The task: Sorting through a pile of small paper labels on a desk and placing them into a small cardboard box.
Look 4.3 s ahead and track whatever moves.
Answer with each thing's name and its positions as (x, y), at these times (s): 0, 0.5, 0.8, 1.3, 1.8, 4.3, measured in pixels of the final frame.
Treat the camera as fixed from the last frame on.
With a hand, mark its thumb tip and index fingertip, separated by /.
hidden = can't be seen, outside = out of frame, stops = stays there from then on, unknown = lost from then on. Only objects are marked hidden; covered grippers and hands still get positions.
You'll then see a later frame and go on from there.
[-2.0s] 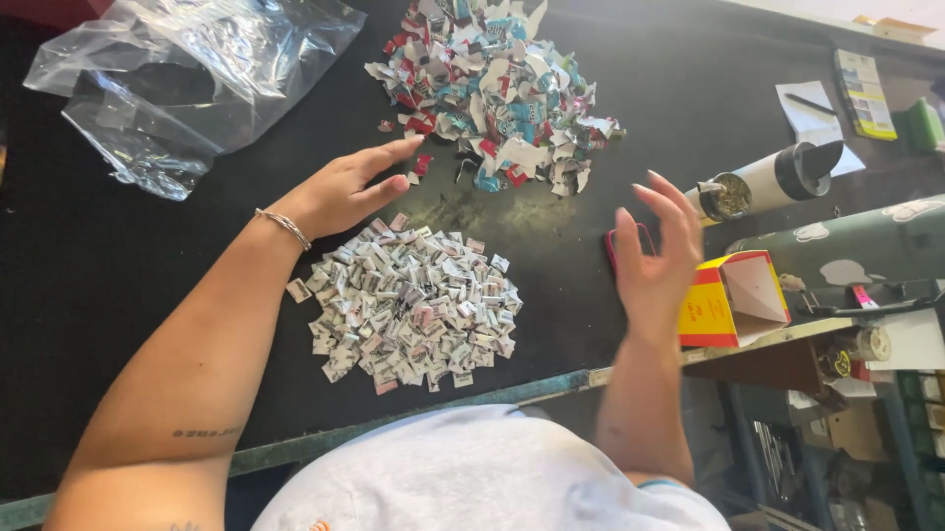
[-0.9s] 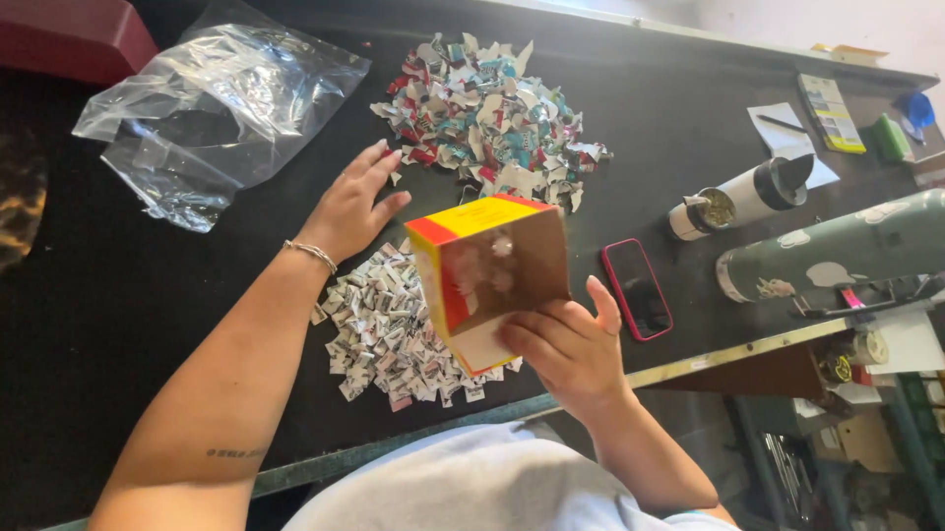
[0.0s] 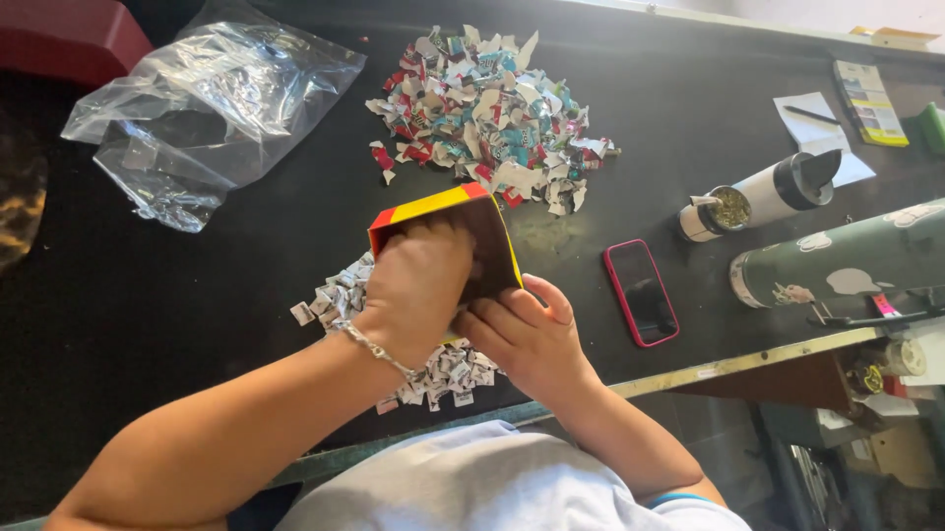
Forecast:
small red and yellow cardboard box: (450, 251) (484, 263) (512, 258) (522, 200) (309, 188) (351, 184)
left hand: (441, 249)/(445, 250) (452, 117)/(467, 112) (497, 90)/(488, 6) (388, 260)/(403, 247) (414, 281)/(410, 264) (389, 276)/(405, 272)
right hand: (470, 323)/(462, 317) (514, 308)/(494, 315) (548, 309)/(521, 305) (538, 249)/(534, 249) (349, 229)/(349, 221) (510, 192)/(590, 129)

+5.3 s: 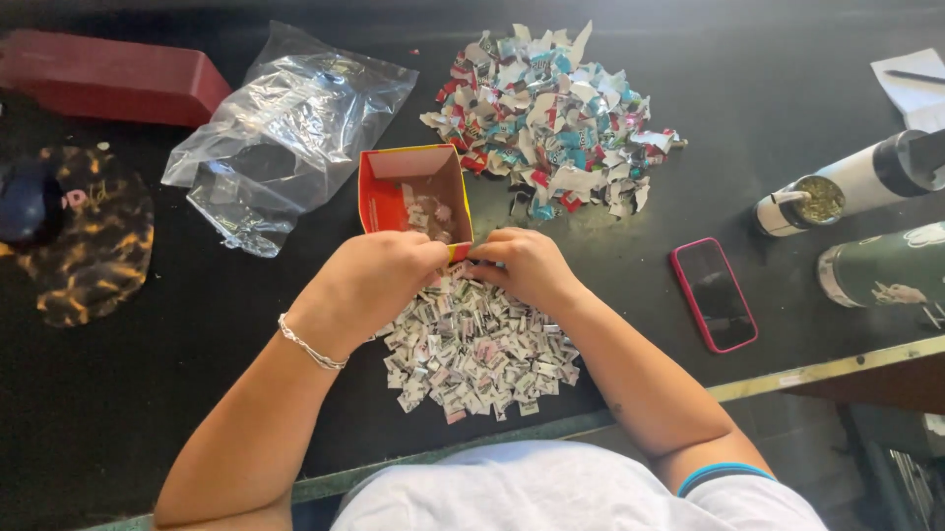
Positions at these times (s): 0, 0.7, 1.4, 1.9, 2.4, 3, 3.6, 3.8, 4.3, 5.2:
small white paper label: hidden hidden hidden hidden hidden (484, 255) (487, 252) (450, 207) hidden hidden
small white paper label: hidden hidden hidden hidden hidden hidden hidden (490, 246) (480, 263) (429, 200)
left hand: (433, 272)/(428, 270) (426, 270)/(445, 266) (413, 214)/(418, 190) (432, 279)/(452, 278) (424, 285)/(441, 281) (432, 284)/(446, 278) (482, 260)/(466, 251) (441, 221)/(434, 222) (417, 202)/(410, 196) (417, 208)/(407, 205)
right hand: (467, 274)/(473, 260) (471, 273)/(474, 264) (469, 271)/(471, 260) (472, 276)/(482, 270) (464, 291)/(469, 282) (491, 244)/(486, 242) (496, 236)/(491, 237) (491, 242)/(485, 233) (479, 270)/(475, 258) (506, 257)/(501, 225)

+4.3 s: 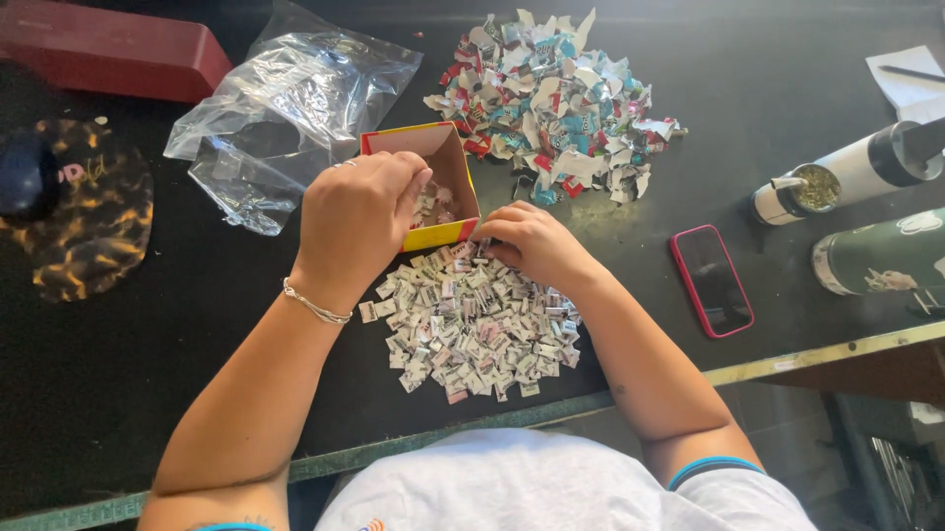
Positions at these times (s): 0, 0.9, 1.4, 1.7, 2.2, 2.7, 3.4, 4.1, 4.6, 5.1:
small white paper label: (483, 245) (435, 179) hidden hidden hidden hidden hidden hidden hidden hidden
left hand: (424, 179)/(417, 173) (423, 186)/(413, 183) (472, 225)/(462, 228) (490, 249)/(483, 245) (433, 185)/(419, 171) (490, 259)/(485, 242) (452, 212)/(450, 202) (452, 211)/(439, 204) (452, 224)/(449, 220) (479, 259)/(469, 255)
right hand: (482, 252)/(478, 240) (509, 239)/(505, 206) (504, 243)/(509, 224) (490, 252)/(497, 234) (489, 293)/(491, 267) (503, 258)/(505, 246) (490, 294)/(477, 290) (487, 286)/(486, 269) (486, 302)/(482, 293) (493, 264)/(496, 248)

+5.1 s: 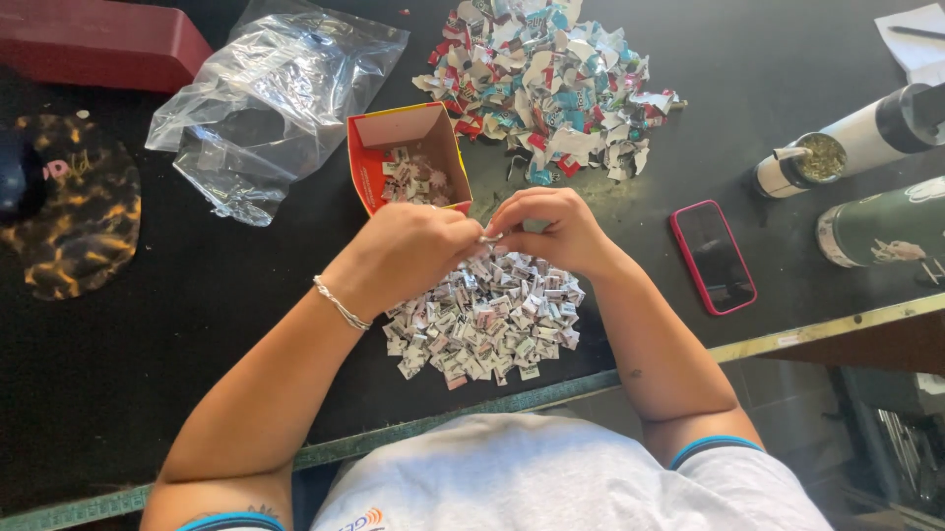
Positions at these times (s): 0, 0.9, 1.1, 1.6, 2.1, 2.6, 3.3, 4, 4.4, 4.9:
small white paper label: hidden (485, 241) (478, 212) hidden hidden hidden hidden hidden hidden hidden
small white paper label: hidden hidden hidden hidden hidden hidden hidden hidden (484, 229) (434, 180)
left hand: (472, 243)/(461, 240) (478, 262)/(463, 244) (464, 217)/(453, 213) (417, 183)/(411, 179) (460, 242)/(448, 245) (425, 183)/(430, 157) (453, 209)/(455, 194) (475, 257)/(466, 231) (467, 230)/(460, 223) (425, 183)/(421, 170)
right hand: (485, 248)/(488, 232) (484, 255)/(489, 241) (483, 246)/(483, 215) (468, 289)/(465, 282) (476, 248)/(479, 235) (461, 311)/(447, 286) (472, 247)/(477, 223) (470, 270)/(476, 260) (480, 235)/(487, 220) (466, 300)/(473, 275)

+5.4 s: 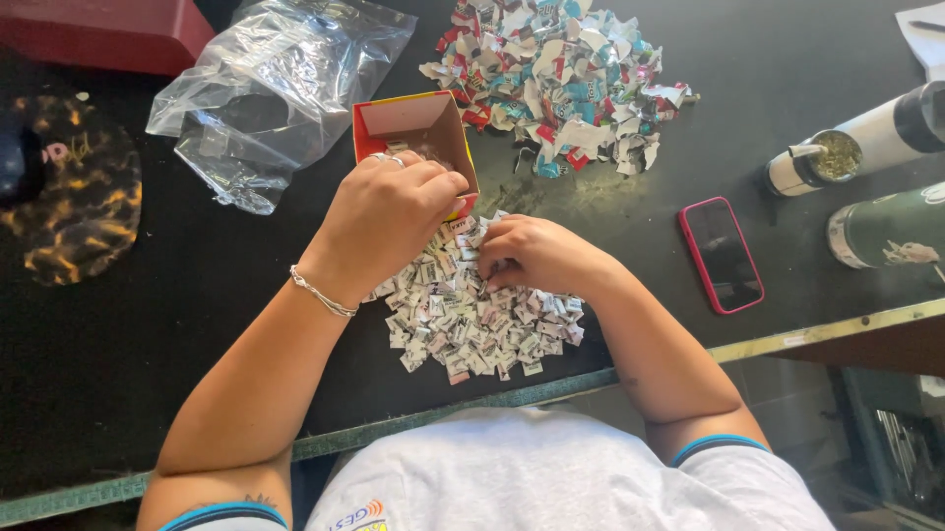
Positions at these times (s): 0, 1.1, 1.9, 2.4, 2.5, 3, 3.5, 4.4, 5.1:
left hand: (458, 194)/(452, 193) (435, 179)/(423, 181) (487, 244)/(469, 233) (468, 203)/(447, 219) (447, 189)/(431, 202) (448, 228)/(443, 231) (472, 236)/(459, 237) (473, 247)/(463, 238) (413, 177)/(419, 184)
right hand: (483, 296)/(484, 279) (489, 247)/(492, 230) (490, 239)/(494, 221) (492, 236)/(495, 202) (489, 234)/(488, 216) (482, 254)/(485, 237) (488, 236)/(495, 221) (489, 246)/(491, 233) (492, 237)/(491, 226)

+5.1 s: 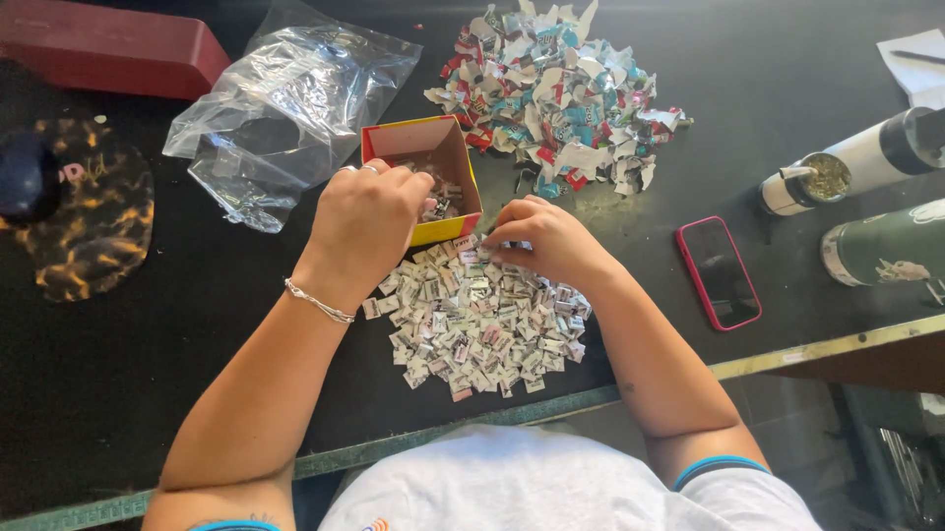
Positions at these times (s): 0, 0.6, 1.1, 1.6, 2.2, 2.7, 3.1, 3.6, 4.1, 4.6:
small white paper label: hidden hidden hidden hidden hidden hidden hidden hidden (503, 227) (449, 174)
left hand: (417, 198)/(422, 204) (472, 249)/(464, 245) (422, 205)/(418, 194) (461, 225)/(455, 227) (486, 237)/(466, 243) (434, 186)/(424, 183) (445, 204)/(440, 197) (446, 206)/(444, 195) (481, 242)/(475, 227) (437, 186)/(427, 187)
right hand: (493, 256)/(492, 245) (494, 248)/(499, 239) (498, 242)/(499, 222) (497, 236)/(494, 226) (501, 233)/(505, 219) (507, 241)/(506, 224) (519, 245)/(516, 227) (518, 246)/(515, 224) (502, 238)/(516, 225) (494, 238)/(491, 221)

